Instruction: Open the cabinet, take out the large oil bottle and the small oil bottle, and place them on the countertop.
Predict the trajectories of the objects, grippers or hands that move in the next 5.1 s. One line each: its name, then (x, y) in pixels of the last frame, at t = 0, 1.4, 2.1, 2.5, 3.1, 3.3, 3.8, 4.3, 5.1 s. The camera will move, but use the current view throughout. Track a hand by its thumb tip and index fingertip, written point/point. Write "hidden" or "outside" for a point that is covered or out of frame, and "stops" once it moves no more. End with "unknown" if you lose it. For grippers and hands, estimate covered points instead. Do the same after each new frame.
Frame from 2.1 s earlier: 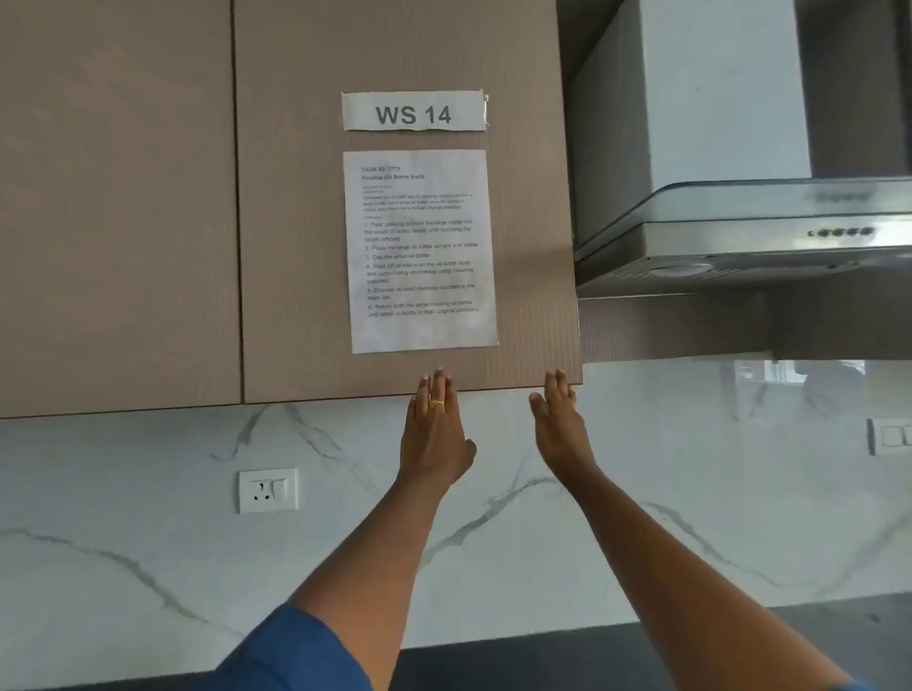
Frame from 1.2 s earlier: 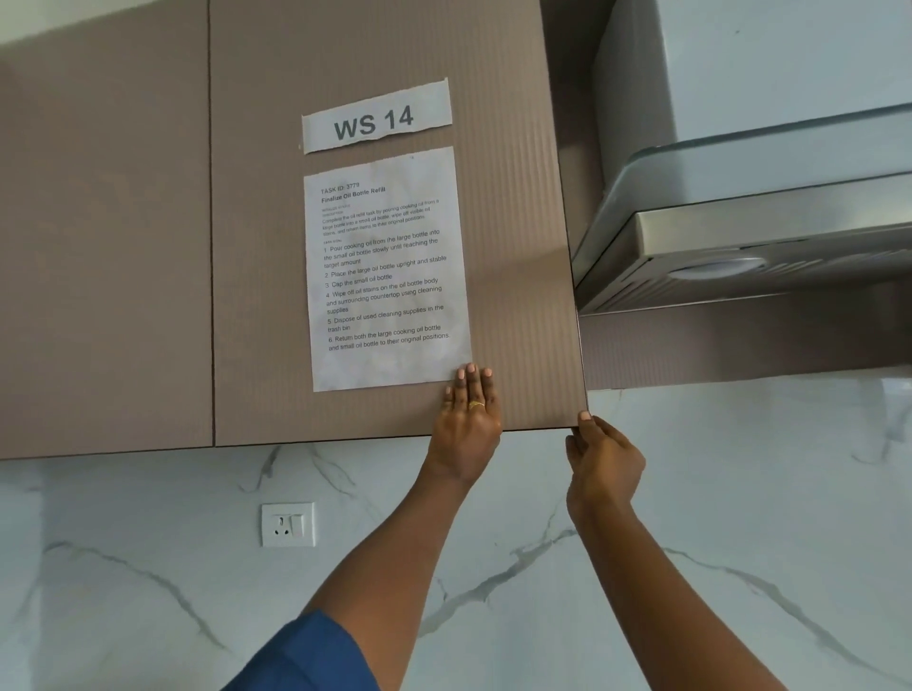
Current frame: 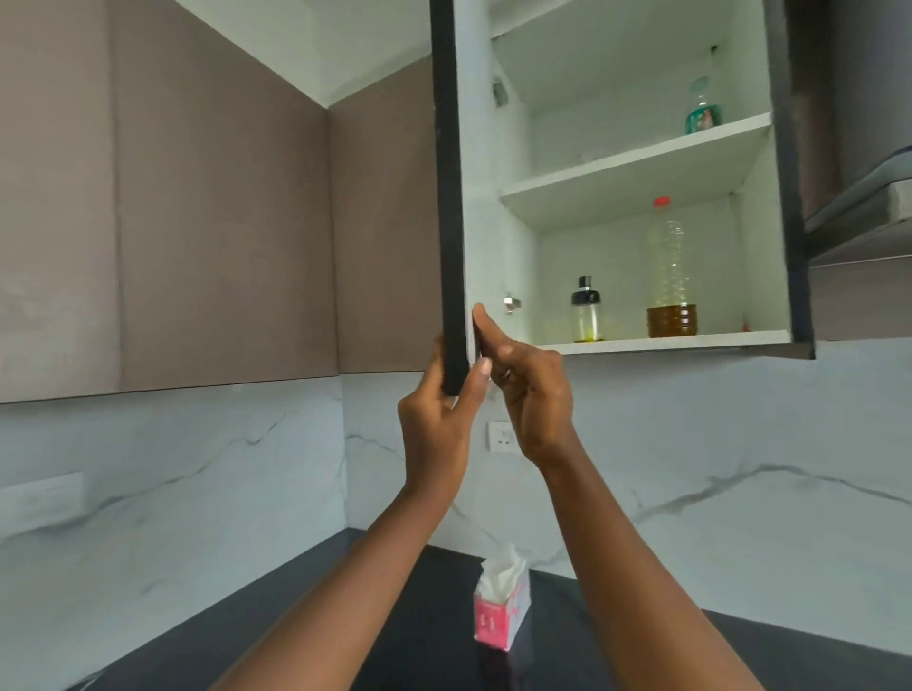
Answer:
brown cabinet door with white inside: (459, 178) (362, 219) (459, 266) stops
large plastic oil bottle: (670, 274) (670, 274) (670, 274) (660, 277) (657, 267) (653, 259) (642, 277) (617, 430) (636, 612)
small glass oil bottle: (587, 318) (587, 318) (587, 318) (583, 323) (591, 304) (591, 294) (569, 316) (541, 459) (572, 639)
red bottle cap: (661, 202) (661, 202) (661, 202) (661, 202) (656, 179) (644, 167) (632, 164) (617, 303) (621, 525)
black dispenser cap: (586, 291) (586, 291) (586, 291) (586, 291) (589, 271) (588, 258) (562, 272) (539, 404) (565, 593)
left hand: (486, 364)/(465, 348) (453, 376)/(449, 368) (588, 309)/(554, 304) (606, 312)/(579, 311) (612, 299)/(591, 292) (613, 287)/(590, 282) (593, 311)/(571, 305) (568, 452)/(550, 433) (593, 645)/(569, 608)
right hand: (500, 347)/(471, 313) (497, 384)/(488, 321) (648, 291)/(694, 273) (637, 275)/(678, 266) (639, 268)/(672, 254) (633, 260)/(662, 246) (618, 282)/(648, 263) (596, 438)/(633, 414) (616, 642)/(647, 603)

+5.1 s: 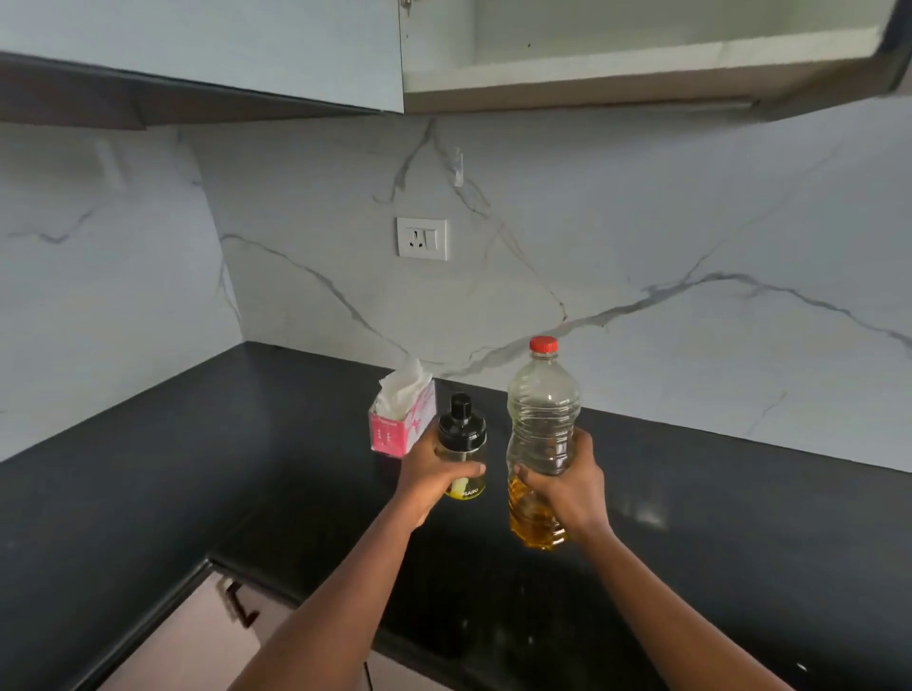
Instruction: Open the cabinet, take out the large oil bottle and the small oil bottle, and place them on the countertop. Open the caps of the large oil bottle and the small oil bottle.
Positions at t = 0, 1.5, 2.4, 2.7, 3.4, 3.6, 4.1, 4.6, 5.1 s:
large plastic oil bottle: (542, 445) (508, 431) (508, 437) (509, 434) (519, 426) (517, 426) (520, 417) stops
small glass oil bottle: (463, 469) (442, 457) (437, 449) (437, 449) (437, 449) (437, 449) (437, 449) (440, 458) (441, 462)
red bottle cap: (543, 345) (515, 365) hidden hidden (575, 462) (565, 510) (557, 521) (549, 510) hidden
black dispenser cap: (462, 422) (441, 428) (441, 428) (441, 428) (441, 428) (441, 428) (441, 428) (441, 428) (439, 438)
left hand: (487, 473)/(467, 435) (463, 456)/(415, 415) (533, 394)/(501, 367) (536, 392)/(506, 368) (545, 387)/(503, 363) (545, 392)/(499, 363) (505, 424)/(481, 392) (454, 456)/(418, 420) (462, 463)/(440, 433)
right hand: (514, 470)/(557, 427) (479, 438)/(522, 413) (498, 358)/(512, 359) (507, 360)/(514, 363) (558, 471)/(573, 458) (553, 524)/(570, 499) (550, 532)/(568, 503) (458, 434)/(462, 421) (415, 419)/(441, 415)

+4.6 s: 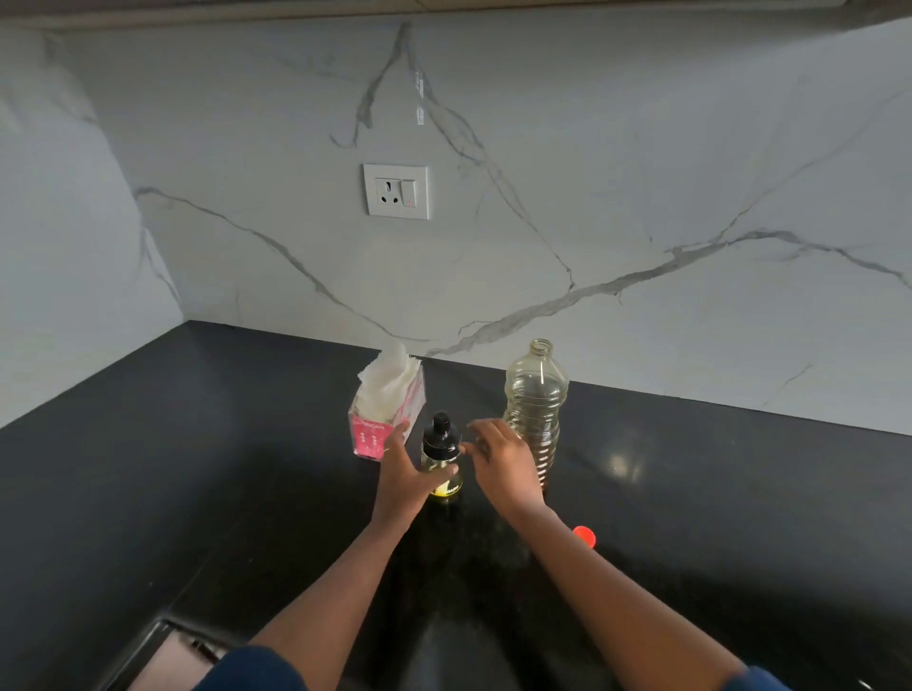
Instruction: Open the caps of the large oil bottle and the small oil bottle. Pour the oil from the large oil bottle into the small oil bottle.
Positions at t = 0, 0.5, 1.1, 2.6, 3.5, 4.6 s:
small glass oil bottle: (443, 472) (442, 471) (444, 477) (439, 507) (430, 493) (437, 503)
black dispenser cap: (440, 435) (438, 444) (440, 452) (436, 480) (448, 445) (449, 452)
left hand: (460, 469)/(411, 424) (468, 472)/(437, 434) (466, 472)/(450, 452) (459, 509)/(438, 476) (450, 510)/(427, 473) (458, 520)/(436, 483)
right hand: (466, 445)/(468, 427) (408, 423)/(439, 414) (418, 451)/(434, 436) (403, 474)/(423, 453) (452, 466)/(439, 433) (490, 441)/(544, 403)

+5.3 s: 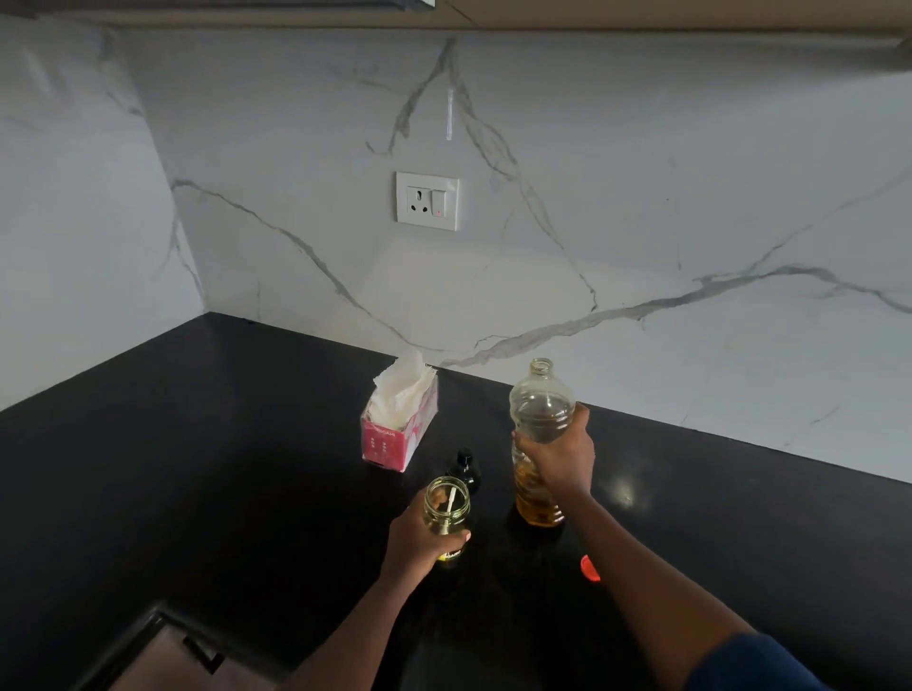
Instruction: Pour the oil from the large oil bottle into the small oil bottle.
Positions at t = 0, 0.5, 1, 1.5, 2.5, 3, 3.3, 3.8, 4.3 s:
large plastic oil bottle: (542, 445) (559, 463) (568, 493) (574, 494) (577, 481) (577, 476) (579, 474) stops
right hand: (512, 433)/(559, 407) (527, 487)/(548, 431) (544, 545)/(541, 466) (543, 530)/(539, 457) (536, 516)/(525, 443) (550, 531)/(538, 458) (551, 523)/(536, 454) (557, 530)/(538, 457) (551, 516)/(531, 449)

